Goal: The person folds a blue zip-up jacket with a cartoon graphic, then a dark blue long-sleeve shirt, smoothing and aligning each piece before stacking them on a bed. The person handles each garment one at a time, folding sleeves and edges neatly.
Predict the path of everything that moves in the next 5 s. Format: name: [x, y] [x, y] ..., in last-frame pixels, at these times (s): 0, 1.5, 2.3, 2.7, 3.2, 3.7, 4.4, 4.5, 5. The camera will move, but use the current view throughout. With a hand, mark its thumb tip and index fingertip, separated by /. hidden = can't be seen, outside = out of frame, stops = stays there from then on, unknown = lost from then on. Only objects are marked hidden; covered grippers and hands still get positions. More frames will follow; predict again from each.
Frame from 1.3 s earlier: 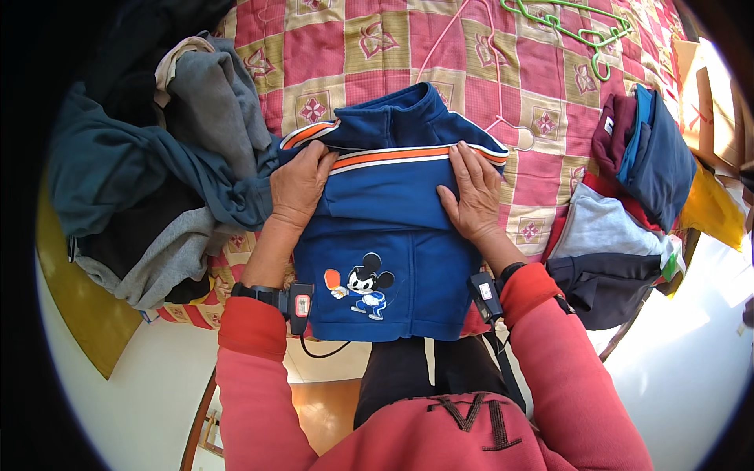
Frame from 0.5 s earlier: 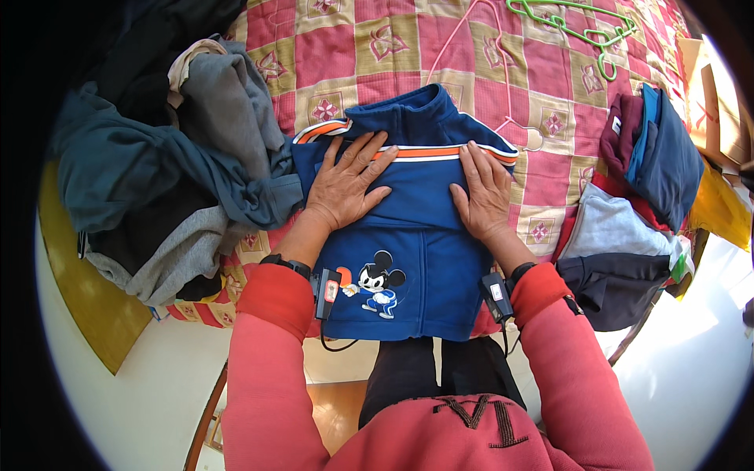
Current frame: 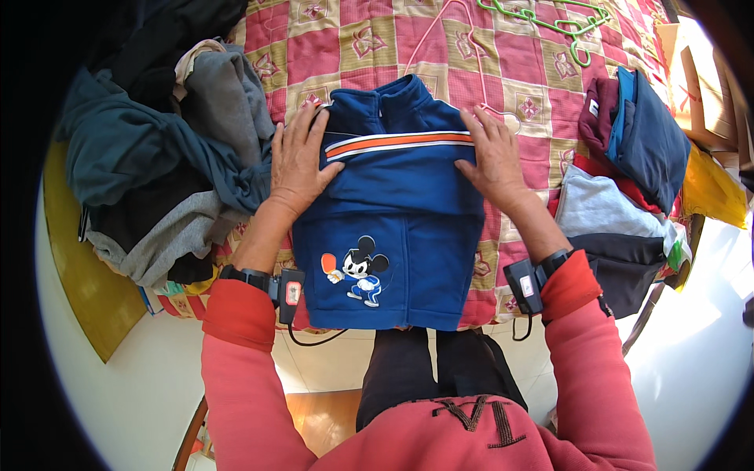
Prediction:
blue zip-up jacket with cartoon graphic and orange stripes: [395, 206] [390, 275] [383, 276] [385, 272] [389, 265] [384, 260] [380, 270] [381, 270] [385, 264]
left hand: [335, 161]/[328, 106] [316, 280]/[320, 273] [384, 323]/[378, 316] [378, 324]/[374, 316] [379, 277]/[360, 251] [383, 277]/[366, 251] [343, 328]/[337, 315] [362, 324]/[359, 311] [381, 309]/[376, 297]
right hand: [462, 161]/[463, 112] [463, 278]/[457, 272] [418, 313]/[401, 306] [422, 310]/[406, 303] [413, 313]/[397, 290] [419, 309]/[402, 286] [426, 298]/[407, 280] [435, 261]/[421, 243] [437, 230]/[438, 205]

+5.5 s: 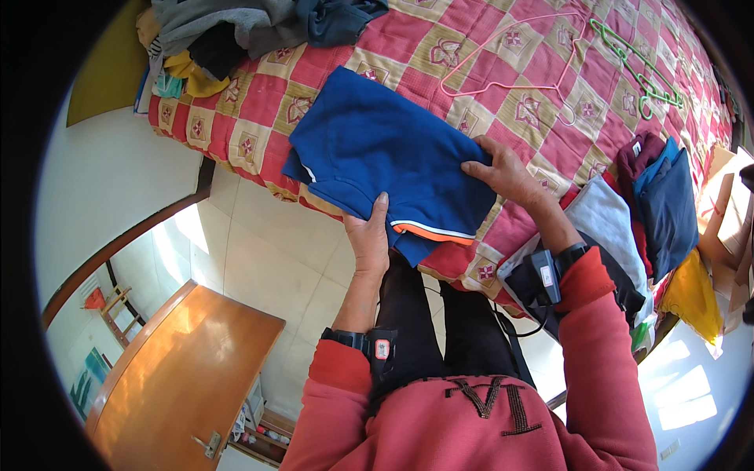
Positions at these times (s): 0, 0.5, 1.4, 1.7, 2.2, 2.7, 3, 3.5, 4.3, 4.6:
blue zip-up jacket with cartoon graphic and orange stripes: [391, 162] [461, 210] [444, 163] [438, 159] [438, 164] [601, 215] [685, 248] [661, 215] [671, 221] [668, 216]
left hand: [386, 194]/[363, 181] [438, 195]/[422, 171] [358, 171]/[356, 159] [341, 198]/[355, 185] [369, 229]/[374, 218] [465, 177]/[463, 156] [679, 177]/[677, 166] [649, 148]/[640, 137] [664, 199]/[676, 172] [657, 197]/[669, 170]
right hand: [463, 167]/[466, 149] [523, 263]/[521, 246] [444, 247]/[465, 228] [516, 148]/[538, 123] [484, 124]/[495, 112] [633, 245]/[641, 230] [692, 280]/[697, 273] [668, 254]/[664, 252] [670, 232]/[687, 234] [664, 228]/[680, 229]

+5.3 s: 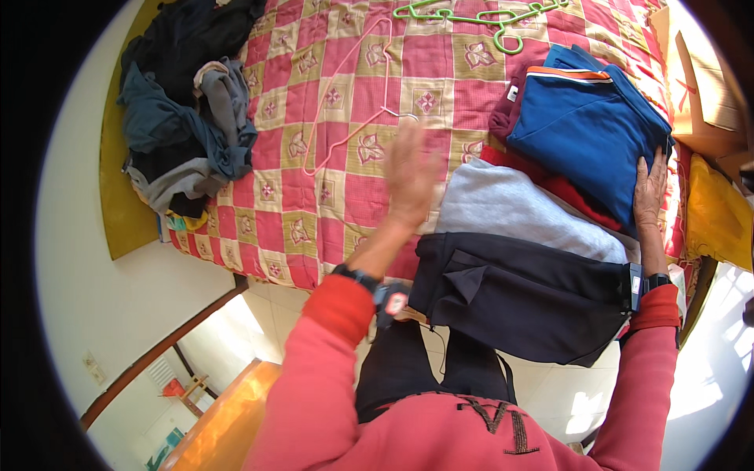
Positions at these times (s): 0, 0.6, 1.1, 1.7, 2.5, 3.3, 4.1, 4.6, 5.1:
left hand: [438, 156]/[420, 123] [329, 235]/[305, 220] [337, 235]/[312, 219] [342, 235]/[314, 218] [305, 243]/[299, 214] [174, 390]/[180, 392] [187, 423]/[198, 431] [207, 411]/[224, 416] [219, 159]/[207, 152]
right hand: [640, 158]/[659, 145] [238, 423]/[232, 413] [184, 388]/[189, 384] [170, 366]/[177, 360] [413, 224]/[409, 197] [400, 206]/[400, 199] [412, 226]/[405, 196] stops

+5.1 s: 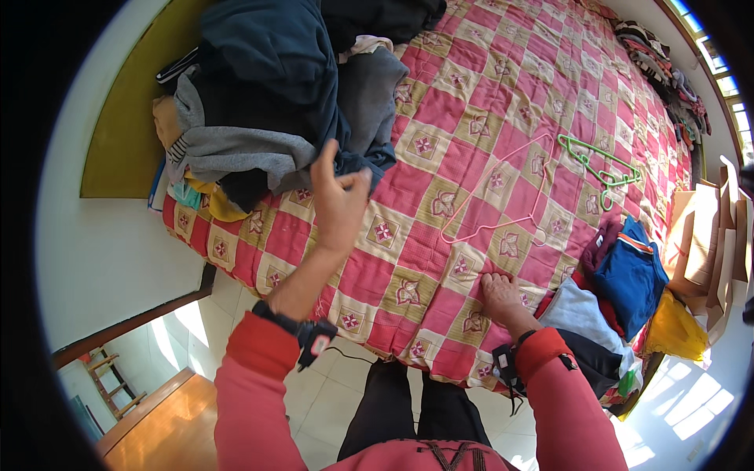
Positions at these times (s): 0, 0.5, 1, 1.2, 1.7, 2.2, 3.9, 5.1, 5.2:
dark teal-blue long-sleeve shirt: [289, 65] [300, 67] [405, 231] [407, 238] [413, 248] [386, 276] [374, 274] [515, 373] [534, 350]
left hand: [367, 168]/[337, 143] [396, 219]/[392, 203] [460, 368]/[459, 360] [443, 317]/[444, 307] [381, 203]/[368, 184] [304, 328]/[284, 304] [406, 323]/[391, 286] [339, 413]/[341, 408] [303, 399]/[300, 394]
right hand: [482, 306]/[485, 283] [482, 306]/[486, 282] [481, 311]/[486, 281] [480, 309]/[486, 280] [483, 310]/[487, 280] [481, 311]/[487, 279] [459, 292]/[471, 278] [662, 378]/[654, 372] [701, 333]/[693, 312]

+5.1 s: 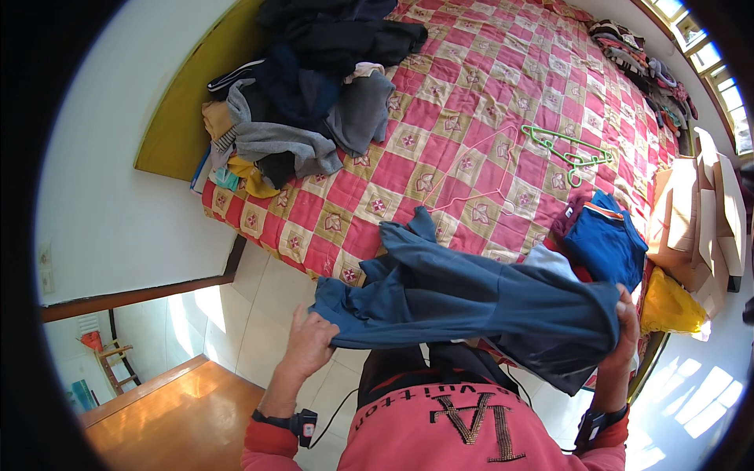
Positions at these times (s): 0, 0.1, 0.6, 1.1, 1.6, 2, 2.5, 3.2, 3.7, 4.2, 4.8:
dark teal-blue long-sleeve shirt: [471, 294] [475, 261] [389, 207] [386, 212] [434, 260] [439, 255] [470, 253] [496, 303] [473, 281] [442, 279] [453, 272]
left hand: [331, 343]/[333, 336] [302, 314]/[300, 306] [327, 291]/[320, 267] [347, 277]/[326, 276] [308, 306]/[313, 299] [380, 335]/[382, 322] [436, 345]/[445, 341] [425, 280]/[433, 285] [400, 284]/[407, 278] [327, 312]/[321, 286] [343, 328]/[341, 278]
right hand: [618, 298]/[608, 293] [644, 243]/[629, 225] [448, 284]/[441, 261] [440, 307]/[442, 298] [601, 328]/[604, 313] [565, 323]/[567, 312] [478, 331]/[466, 313] [494, 395]/[478, 363] [484, 402]/[476, 368] [516, 345]/[527, 318] [541, 332]/[547, 307]

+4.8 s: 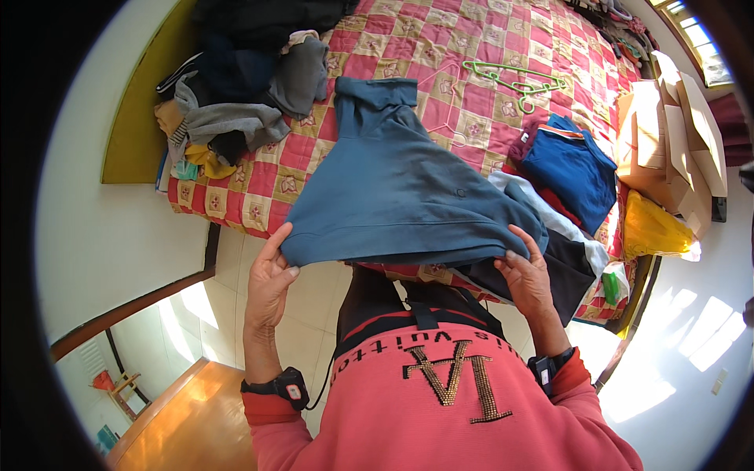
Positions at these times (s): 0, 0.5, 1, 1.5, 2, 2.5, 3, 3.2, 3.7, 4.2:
dark teal-blue long-sleeve shirt: [401, 200] [400, 191] [379, 194] [380, 198] [369, 205] [373, 197] [373, 187] [367, 194] [364, 231] [273, 285]
left hand: [299, 273]/[291, 225] [306, 243]/[295, 207] [266, 217]/[275, 204] [274, 203]/[276, 197] [265, 186]/[261, 193] [262, 187]/[255, 195] [251, 191]/[240, 194] [245, 208]/[234, 198] [187, 181]/[192, 162] [110, 196]/[114, 174]
right hand: [509, 254]/[511, 227] [507, 264]/[515, 238] [497, 280]/[507, 258] [472, 295]/[488, 283] [455, 322]/[442, 308] [403, 314]/[432, 308] [449, 306]/[457, 307] [467, 303]/[480, 308] [570, 366]/[604, 360] [587, 421]/[619, 388]

